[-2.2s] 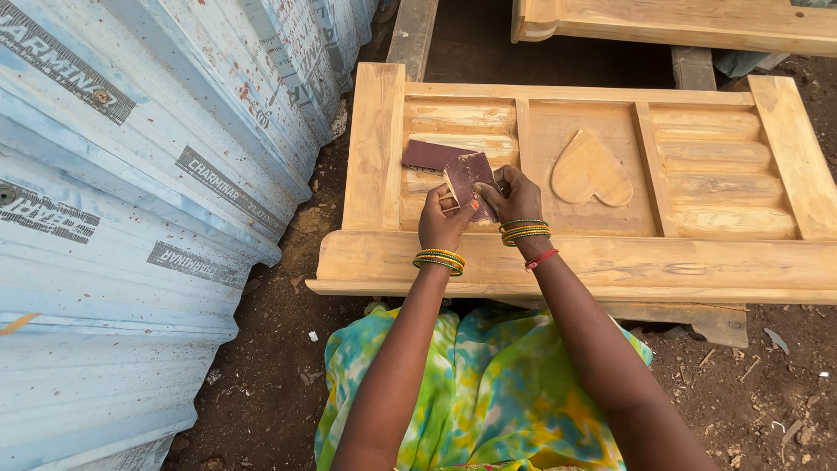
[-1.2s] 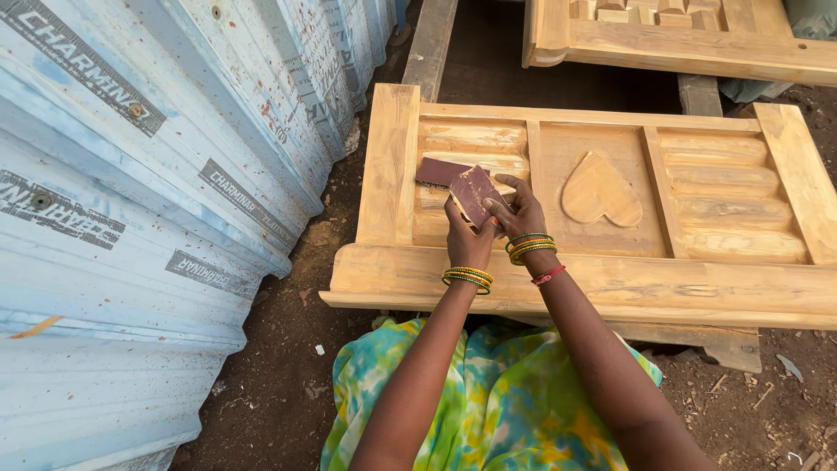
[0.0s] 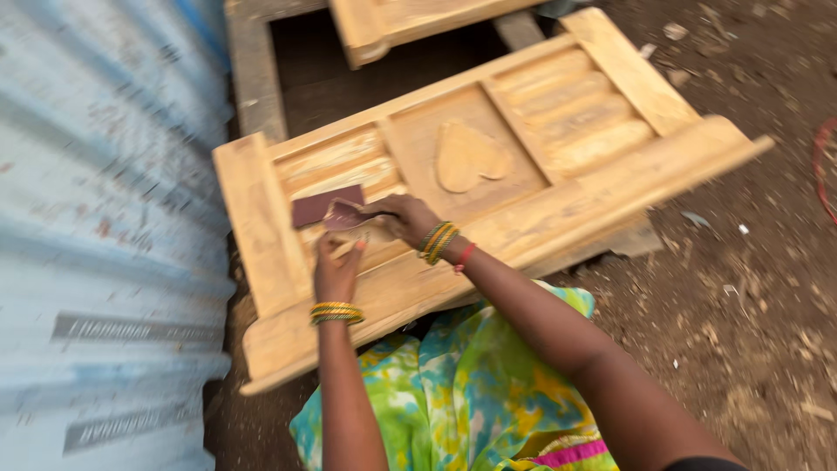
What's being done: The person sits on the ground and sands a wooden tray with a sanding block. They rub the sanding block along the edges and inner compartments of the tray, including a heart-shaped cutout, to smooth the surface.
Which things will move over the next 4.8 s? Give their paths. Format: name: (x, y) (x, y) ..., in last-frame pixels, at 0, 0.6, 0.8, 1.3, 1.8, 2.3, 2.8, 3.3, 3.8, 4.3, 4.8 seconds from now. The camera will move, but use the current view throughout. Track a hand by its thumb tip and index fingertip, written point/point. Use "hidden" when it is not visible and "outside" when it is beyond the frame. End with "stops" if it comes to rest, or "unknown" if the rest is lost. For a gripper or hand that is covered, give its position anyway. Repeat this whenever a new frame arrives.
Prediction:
small folded maroon sandpaper: (347, 218) (397, 235) (393, 236) (366, 233) (376, 239) (400, 250) (389, 242) (380, 238) (381, 234) (391, 223) (382, 251)
left hand: (365, 239)/(337, 226) (372, 235)/(371, 227) (354, 231)/(369, 226) (344, 226)/(350, 226) (383, 231)/(376, 241) (382, 232)/(374, 253) (390, 241)/(366, 260) (384, 238)/(367, 244) (380, 234)/(374, 230) (258, 302)/(239, 306) (226, 324)/(234, 338)
right hand: (382, 222)/(366, 211) (398, 204)/(386, 204) (401, 214)/(393, 213) (385, 228)/(386, 218) (393, 236)/(392, 229) (391, 236)/(392, 233) (398, 246)/(406, 244) (394, 242)/(391, 220) (393, 237)/(390, 228) (397, 222)/(396, 216) (386, 246)/(386, 242)

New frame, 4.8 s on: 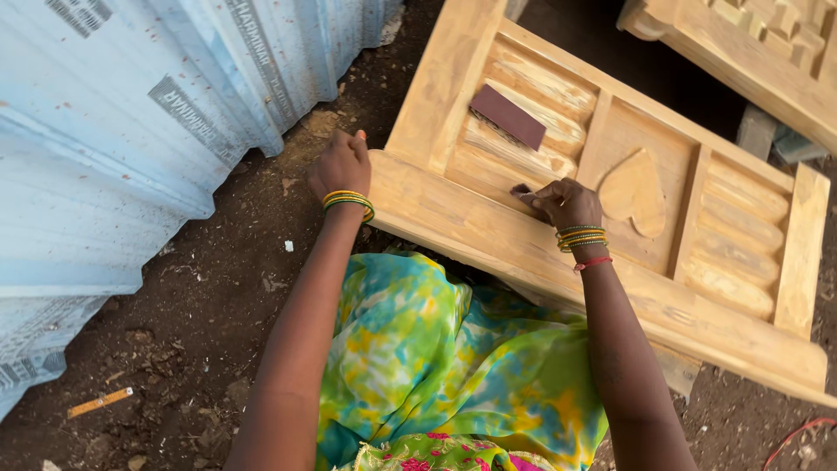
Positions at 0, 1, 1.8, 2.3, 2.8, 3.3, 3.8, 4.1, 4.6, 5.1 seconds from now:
small folded maroon sandpaper: (527, 196) (523, 205) (499, 192) (543, 207) (523, 203) (464, 179) (458, 178) (504, 194) (460, 177) hidden
right hand: (535, 196)/(539, 192) (523, 207)/(532, 202) (503, 192)/(509, 190) (542, 208)/(546, 201) (532, 200)/(531, 202) (478, 175)/(480, 180) (475, 175)/(476, 177) (512, 188)/(515, 190) (474, 175)/(473, 178) (553, 209)/(560, 210)

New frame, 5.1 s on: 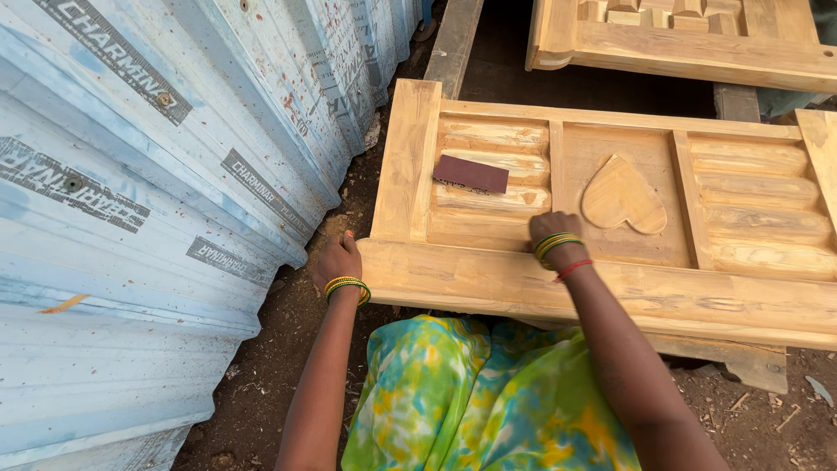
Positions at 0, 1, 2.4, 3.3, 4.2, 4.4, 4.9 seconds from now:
small folded maroon sandpaper: hidden hidden (459, 239) (440, 237) (489, 239) (528, 211) (464, 212)
right hand: (528, 241)/(535, 240) (516, 242)/(527, 236) (456, 258)/(459, 238) (453, 237)/(447, 229) (493, 234)/(495, 229) (522, 220)/(530, 209) (471, 208)/(472, 211)

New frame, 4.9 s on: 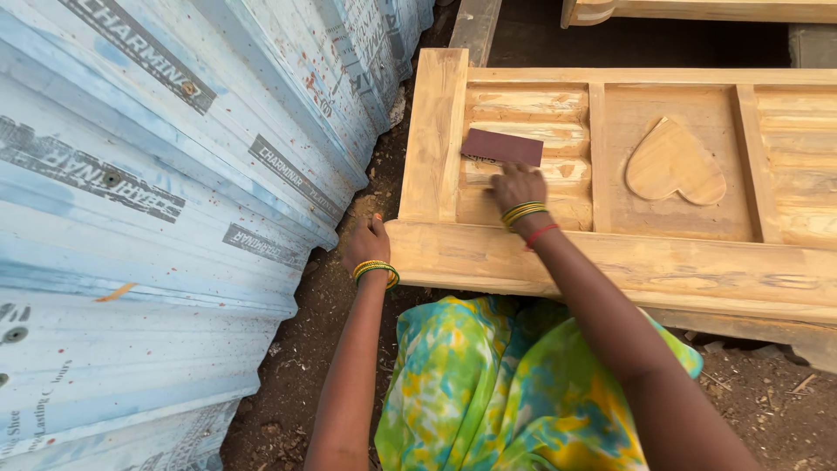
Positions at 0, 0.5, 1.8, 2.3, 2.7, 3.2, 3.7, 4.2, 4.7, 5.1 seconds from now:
small folded maroon sandpaper: (494, 191) hidden hidden (579, 190) (483, 192) (539, 187) (600, 183) (605, 195) (606, 163) (587, 153)
right hand: (501, 187)/(502, 190) (494, 192)/(499, 197) (556, 187)/(559, 189) (575, 190)/(588, 185) (488, 195)/(497, 199) (537, 189)/(540, 193) (591, 181)/(605, 182) (603, 193)/(615, 193) (597, 154)/(605, 159) (586, 153)/(596, 154)

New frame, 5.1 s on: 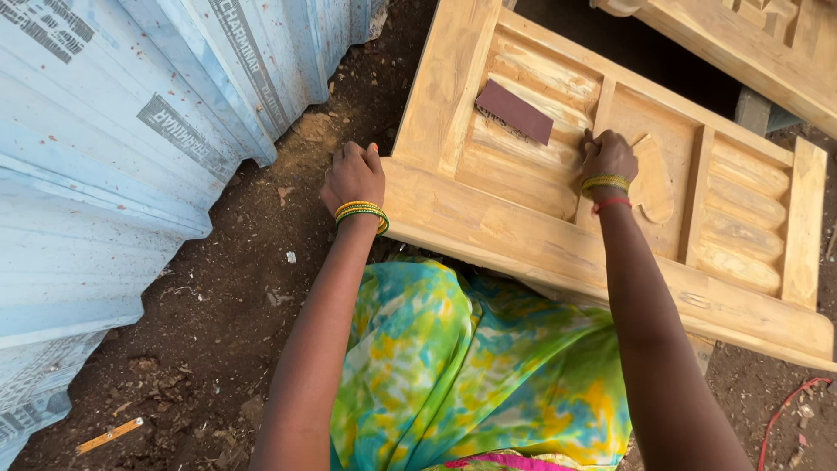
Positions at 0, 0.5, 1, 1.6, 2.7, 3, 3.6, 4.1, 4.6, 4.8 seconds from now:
small folded maroon sandpaper: (587, 141) (590, 145) (585, 164) (605, 183) (580, 181) (579, 177) (584, 169) (547, 145) (528, 145) (527, 141)
right hand: (586, 141)/(596, 145) (584, 141)/(595, 145) (580, 149)/(593, 157) (604, 165)/(613, 172) (578, 172)/(588, 177) (576, 176)/(587, 176) (585, 165)/(596, 167) (561, 148)/(556, 144) (535, 153)/(534, 148) (533, 148)/(532, 141)

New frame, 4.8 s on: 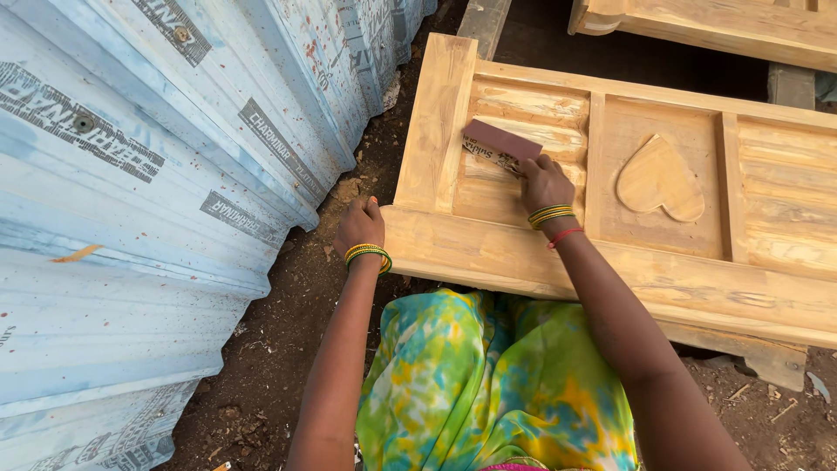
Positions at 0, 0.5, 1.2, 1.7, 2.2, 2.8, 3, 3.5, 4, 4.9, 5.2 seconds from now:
small folded maroon sandpaper: (518, 170) (516, 171) (669, 190) (568, 156) (491, 153) (489, 149) (498, 151) (478, 152) (473, 158) (473, 135) (469, 190)
larger rectangular maroon sandpaper: (501, 143) (504, 146) (685, 169) (684, 181) stops
right hand: (524, 175)/(523, 169) (513, 176)/(523, 166) (664, 196)/(682, 186) (577, 156)/(573, 152) (506, 149)/(498, 147) (493, 150)/(496, 149) (499, 158)/(507, 160) (476, 152)/(487, 148) (471, 154)/(480, 151) (469, 137)/(479, 136) (468, 180)/(478, 178)

